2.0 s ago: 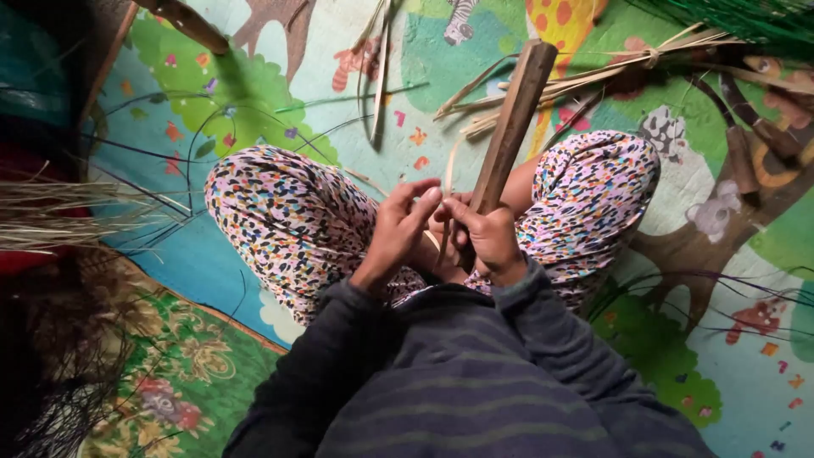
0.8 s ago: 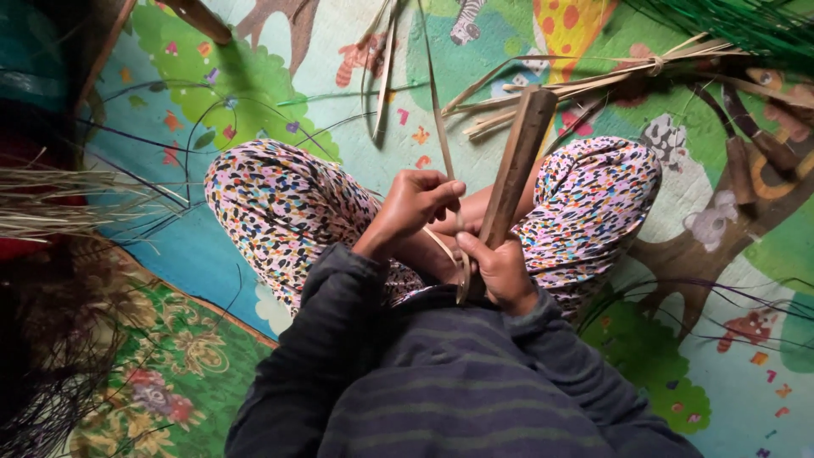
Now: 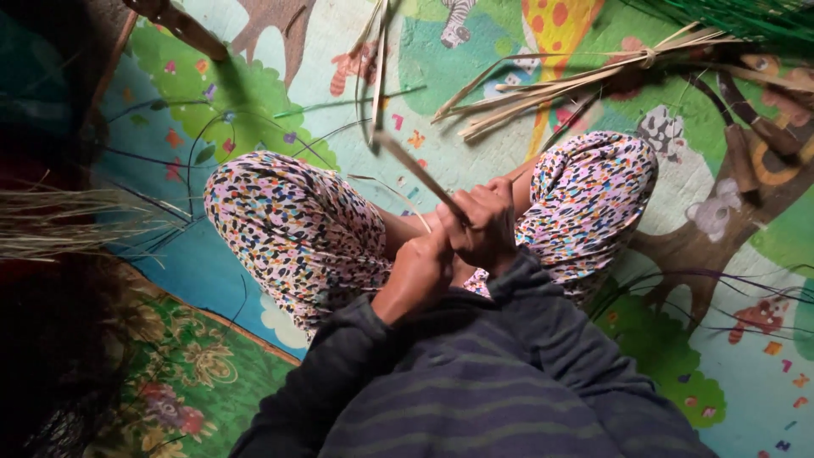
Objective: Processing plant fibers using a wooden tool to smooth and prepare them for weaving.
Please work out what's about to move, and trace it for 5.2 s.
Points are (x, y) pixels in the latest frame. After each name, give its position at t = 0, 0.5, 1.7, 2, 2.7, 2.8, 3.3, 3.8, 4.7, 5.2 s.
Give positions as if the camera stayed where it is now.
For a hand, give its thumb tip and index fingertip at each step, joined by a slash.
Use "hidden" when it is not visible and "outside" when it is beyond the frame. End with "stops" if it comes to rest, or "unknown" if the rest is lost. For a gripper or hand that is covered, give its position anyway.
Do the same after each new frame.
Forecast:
flat wooden smoothing tool: (430, 184) (449, 126) (469, 178) (580, 66) (669, 54) (525, 90) (519, 75) (700, 33) (723, 113) (763, 159)
pale plant fiber strip: (448, 235) (458, 228) (444, 244) (463, 231) (418, 230) (441, 217) (478, 215) (485, 231) (528, 177) (627, 164)
left hand: (456, 259)/(449, 249) (448, 257)/(453, 252) (434, 239)/(439, 248) (438, 262)/(442, 275) (407, 262)/(416, 268) (437, 249)/(437, 239) (446, 248)/(451, 251) (407, 297)/(420, 313) (385, 216)/(387, 232) (312, 218)/(326, 214)
right hand: (434, 203)/(456, 217) (452, 158)/(472, 175) (441, 207)/(443, 210) (522, 133)/(528, 139) (607, 112)/(587, 120) (495, 178)/(489, 172) (489, 123)/(506, 142) (651, 43)/(638, 80) (697, 112)/(682, 113) (749, 137)/(742, 137)

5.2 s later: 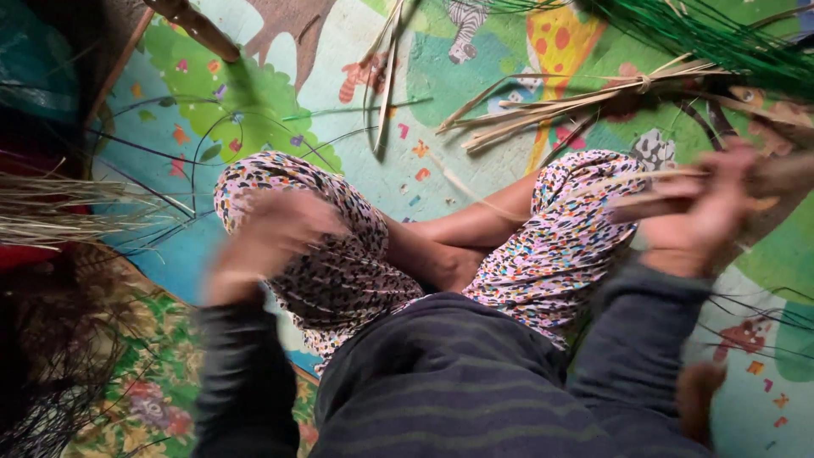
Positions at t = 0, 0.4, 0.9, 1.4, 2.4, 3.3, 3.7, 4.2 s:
flat wooden smoothing tool: (750, 181) (501, 164) (499, 172) (506, 206) (439, 358) (459, 303) (484, 315) (527, 183)
pale plant fiber strip: (623, 181) (457, 150) (461, 176) (453, 188) (443, 201) (439, 197) (436, 181) (457, 131)
left hand: (319, 219)/(333, 216) (423, 174)/(434, 171) (455, 203)/(456, 200) (439, 127)/(438, 134) (422, 123)/(419, 132) (400, 98)/(407, 104) (386, 82)/(393, 88) (409, 103)/(411, 108)
right hand: (738, 160)/(732, 159) (466, 198)/(465, 226) (470, 204)/(462, 213) (473, 238)/(469, 266) (472, 321)/(458, 314) (486, 323)/(477, 314) (504, 318)/(490, 300) (472, 221)/(477, 223)

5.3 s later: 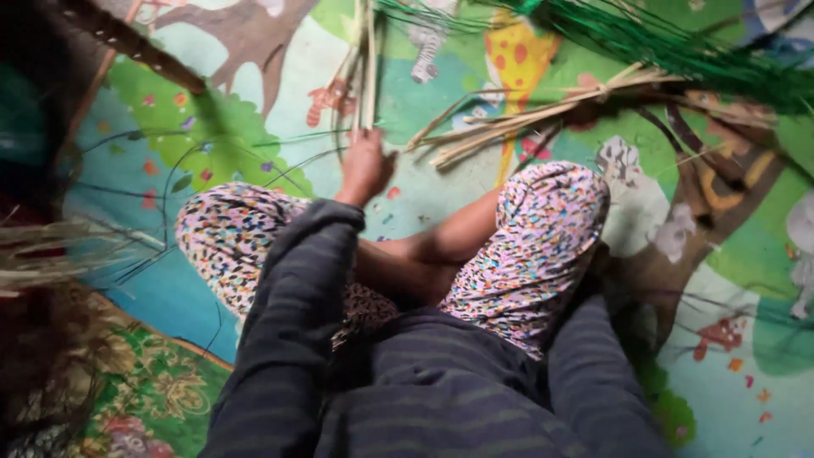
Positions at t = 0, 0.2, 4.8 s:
pale plant fiber strip: (370, 74) (353, 70) (353, 70)
left hand: (394, 156)/(381, 134) (429, 179)/(426, 165) outside
right hand: (600, 220)/(607, 223) (590, 203)/(596, 210) (469, 164)/(470, 175)

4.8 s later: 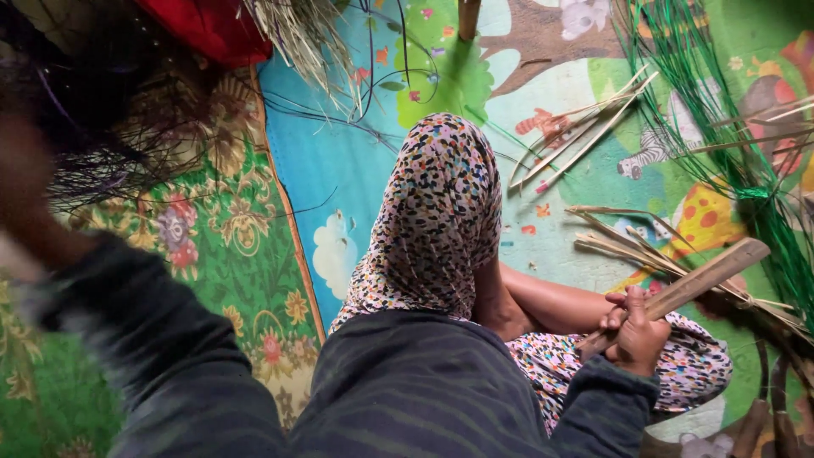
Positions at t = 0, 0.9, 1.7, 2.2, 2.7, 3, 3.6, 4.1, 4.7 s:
flat wooden smoothing tool: (680, 293) (672, 294) (667, 291) (673, 295) (644, 304) (637, 299) (671, 300) (633, 220) (654, 233)
pale plant fiber strip: hidden hidden hidden hidden hidden hidden (620, 268) (592, 281) (581, 285)
left hand: (67, 97)/(50, 66) (209, 139)/(203, 139) (161, 73)/(170, 79) unknown
right hand: (640, 287)/(627, 294) (630, 288)/(614, 300) (624, 288)/(624, 295) (622, 294)/(603, 307) (626, 321)/(623, 309) (603, 314)/(602, 301) (603, 288)/(582, 287) (579, 244)/(571, 271) (602, 251)/(581, 266)

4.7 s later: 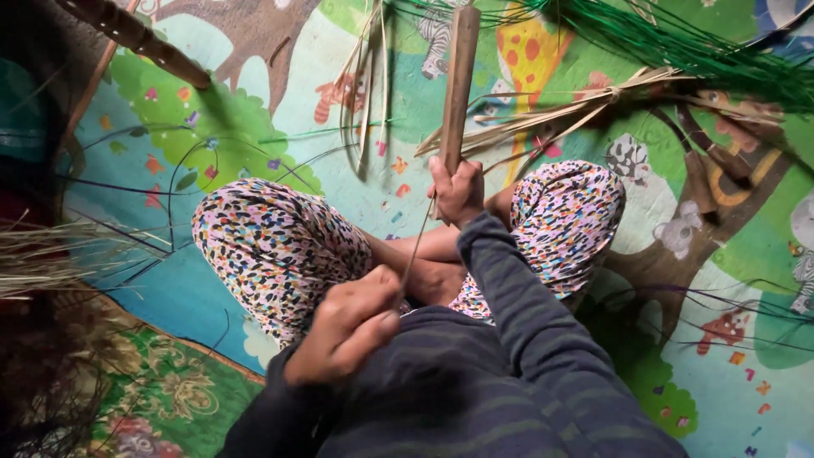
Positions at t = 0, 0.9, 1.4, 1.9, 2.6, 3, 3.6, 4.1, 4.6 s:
flat wooden smoothing tool: (455, 108) (333, 143) (438, 101) (420, 113) (426, 111) (479, 97) (344, 185) (445, 111) (330, 193)
pale plant fiber strip: (422, 229) (367, 257) (403, 244) (420, 220) (419, 233) (422, 229) (424, 218) (426, 236) (405, 229)
left hand: (394, 321)/(385, 330) (367, 310)/(354, 327) (336, 393)/(329, 405) (411, 226)/(417, 226) (388, 282)/(396, 287) (346, 314)/(357, 325) (414, 276)/(421, 284) (369, 336)/(376, 340) (380, 285)/(378, 290)
right hand: (434, 162)/(436, 185) (346, 215)/(353, 231) (427, 162)/(434, 182) (417, 180)/(445, 202) (428, 163)/(448, 169) (470, 133)/(486, 139) (443, 168)/(441, 167) (445, 156)/(455, 155) (375, 264)/(376, 271)

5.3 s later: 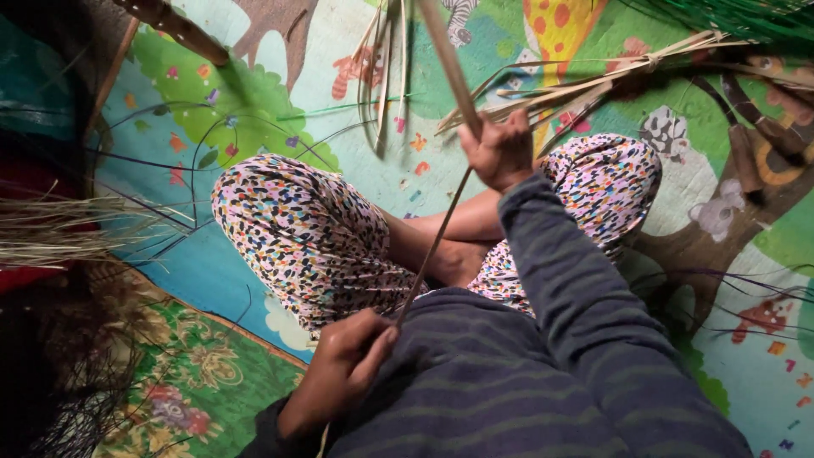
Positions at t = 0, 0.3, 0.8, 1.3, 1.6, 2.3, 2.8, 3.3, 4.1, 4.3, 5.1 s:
flat wooden smoothing tool: (454, 76) (435, 90) (389, 139) (472, 66) (481, 67) (363, 165) (562, 57) (531, 111) (677, 133) (751, 153) (538, 122)
pale plant fiber strip: (448, 216) (443, 213) (442, 218) (459, 208) (454, 211) (422, 246) (432, 241) (518, 112) (429, 173) (413, 178) (449, 180)
left hand: (393, 336)/(398, 338) (373, 299)/(370, 281) (441, 225)/(427, 237) (434, 263)/(423, 291) (423, 272)/(411, 302) (418, 260)/(409, 287) (416, 302)/(402, 340) (433, 195)/(421, 236) (293, 167)/(304, 164) (199, 184)/(201, 171) (452, 132)/(450, 115)
right hand: (457, 129)/(479, 134) (461, 140)/(475, 145) (421, 179)/(443, 189) (467, 113)/(495, 127) (470, 106)/(495, 122) (388, 224)/(420, 220) (543, 84)/(557, 107) (473, 184)/(459, 187) (628, 142)/(616, 144) (709, 152)/(698, 149) (486, 184)/(481, 191)

